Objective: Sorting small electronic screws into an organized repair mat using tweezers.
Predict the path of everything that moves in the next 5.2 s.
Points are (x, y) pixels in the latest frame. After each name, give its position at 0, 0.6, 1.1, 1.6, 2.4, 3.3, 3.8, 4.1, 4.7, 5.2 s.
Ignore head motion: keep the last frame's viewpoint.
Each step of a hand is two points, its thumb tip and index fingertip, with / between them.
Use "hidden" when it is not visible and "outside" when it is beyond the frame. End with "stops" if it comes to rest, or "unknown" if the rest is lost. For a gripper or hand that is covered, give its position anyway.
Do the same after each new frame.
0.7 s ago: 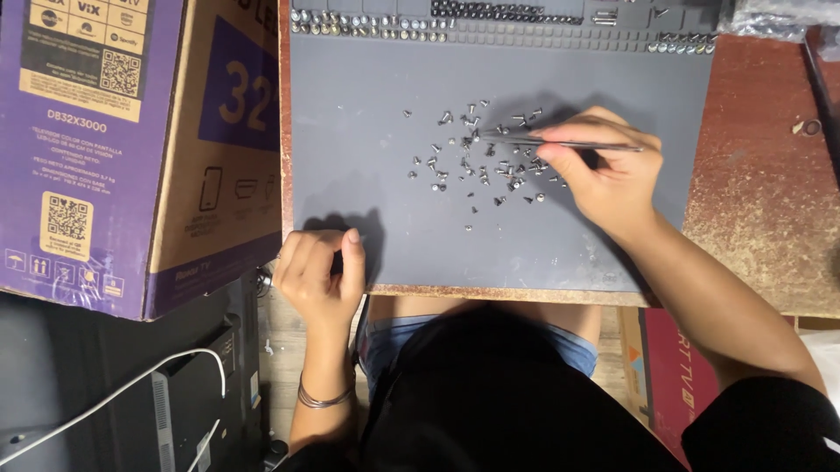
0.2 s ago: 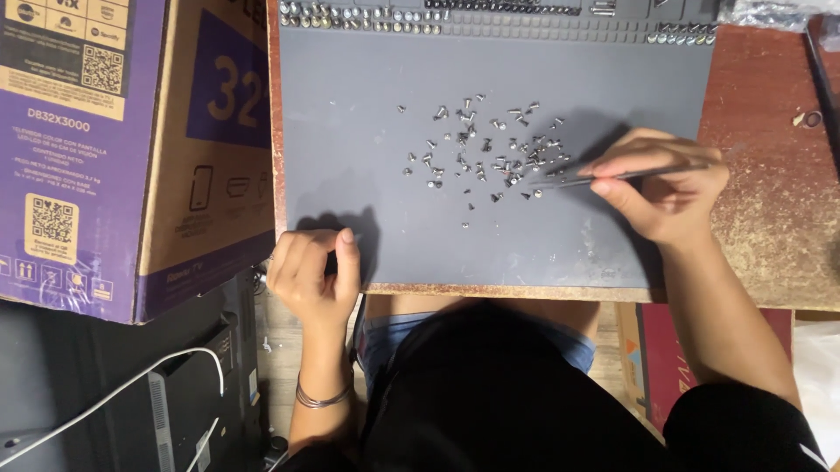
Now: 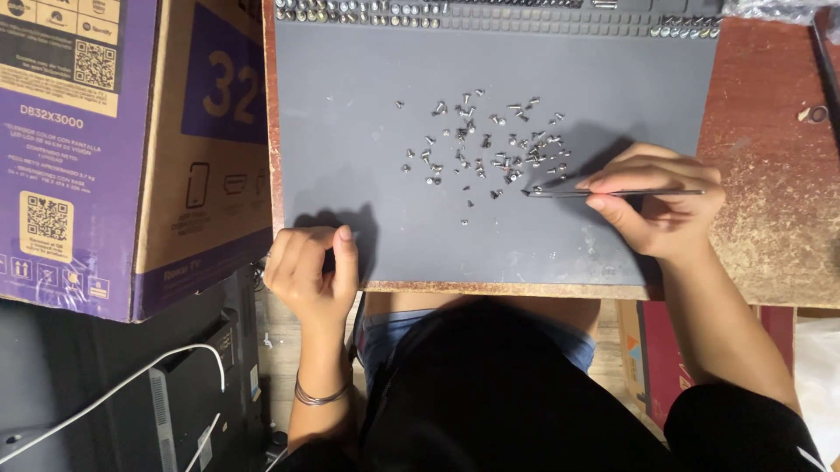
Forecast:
metal tweezers: (617, 193) (605, 196) (603, 191) (617, 197) (606, 199) (583, 209) (603, 204) (604, 202) (613, 190) (601, 201)
small black screw: (496, 194) (496, 194) (496, 194) (496, 194) (496, 194) (498, 197) (516, 193) stops
right hand: (585, 194)/(594, 186) (569, 193)/(580, 188) (571, 189)/(581, 184) (580, 195)/(591, 188) (566, 203)/(577, 191) (552, 208)/(561, 201) (570, 200)/(581, 194) (571, 198)/(583, 192) (577, 188)/(588, 181) (567, 200)/(575, 195)

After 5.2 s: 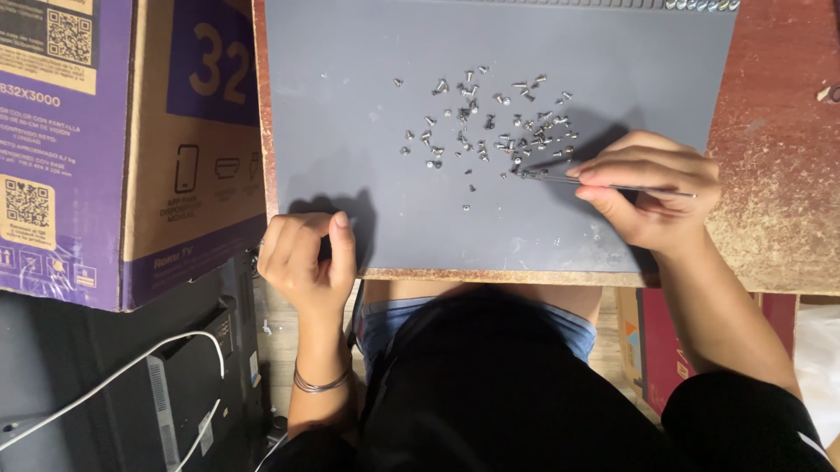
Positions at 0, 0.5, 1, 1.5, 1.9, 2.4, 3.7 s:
metal tweezers: (609, 185) (612, 185) (605, 185) outside outside outside (558, 114)
small black screw: (525, 174) (513, 174) (512, 174) outside outside outside hidden
right hand: (574, 185)/(582, 178) (577, 186)/(587, 177) (572, 184)/(585, 177) outside outside outside (534, 108)/(543, 102)

